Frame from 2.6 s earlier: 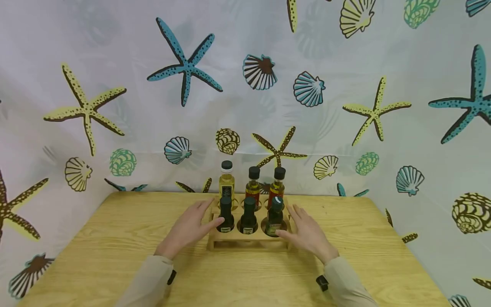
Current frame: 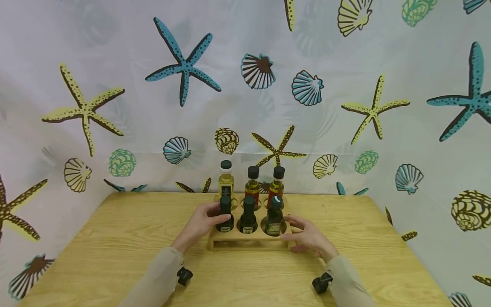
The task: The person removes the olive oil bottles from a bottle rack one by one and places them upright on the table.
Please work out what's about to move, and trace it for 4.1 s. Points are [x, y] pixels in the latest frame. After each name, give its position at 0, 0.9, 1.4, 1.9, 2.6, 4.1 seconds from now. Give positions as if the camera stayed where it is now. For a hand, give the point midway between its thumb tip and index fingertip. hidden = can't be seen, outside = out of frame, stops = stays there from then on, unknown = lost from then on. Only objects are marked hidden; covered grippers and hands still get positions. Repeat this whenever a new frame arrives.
small dark olive oil bottle: [225, 217] [225, 212] [219, 206] [207, 201] [196, 200] [193, 196]
left hand: [220, 204] [218, 196] [212, 187] [201, 185] [191, 184] [187, 181]

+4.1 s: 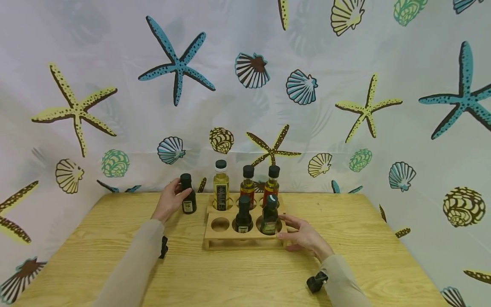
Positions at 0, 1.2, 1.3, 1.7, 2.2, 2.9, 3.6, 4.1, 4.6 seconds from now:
left hand: [182, 181] [189, 185] [193, 186] [206, 192] [213, 196] [226, 197] [234, 197] [235, 197] [233, 193]

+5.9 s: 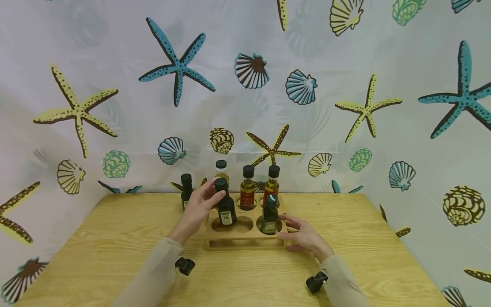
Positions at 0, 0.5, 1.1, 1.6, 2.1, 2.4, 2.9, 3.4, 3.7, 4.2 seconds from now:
small dark olive oil bottle: [226, 205] [210, 202] [198, 205] [189, 206] [172, 205] [167, 202] [167, 199] stops
left hand: [212, 181] [201, 179] [190, 180] [180, 182] [164, 181] [159, 179] stops

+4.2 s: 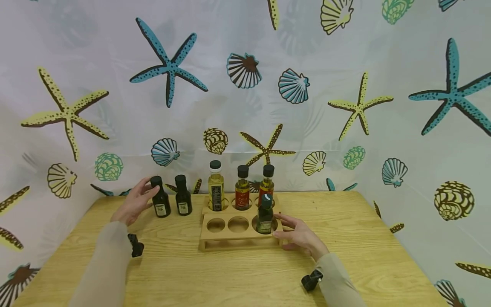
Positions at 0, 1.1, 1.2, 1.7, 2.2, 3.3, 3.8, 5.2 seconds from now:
left hand: [154, 177] [158, 184] [162, 185] [181, 193] [196, 194] [228, 205] [240, 206] [253, 202]

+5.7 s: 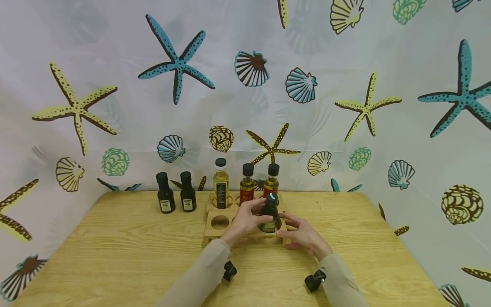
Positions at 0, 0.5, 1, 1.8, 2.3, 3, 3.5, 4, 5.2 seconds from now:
green olive oil bottle with shiny cap: [269, 214] [269, 211] [260, 204] [246, 201] [237, 201] [217, 201] [202, 199] [189, 201] [164, 205]
left hand: [256, 201] [254, 195] [245, 188] [232, 185] [224, 185] [204, 185] [191, 184] [178, 186] [156, 189]

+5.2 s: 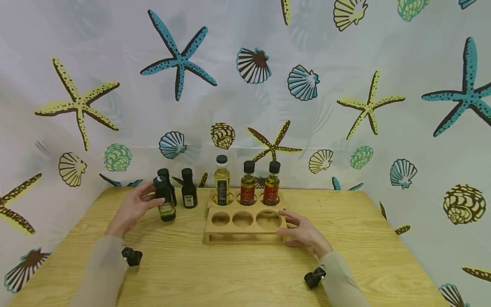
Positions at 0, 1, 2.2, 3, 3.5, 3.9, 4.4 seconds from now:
green olive oil bottle with shiny cap: [165, 201] [148, 198] hidden [142, 190] stops
left hand: [157, 185] [140, 183] unknown

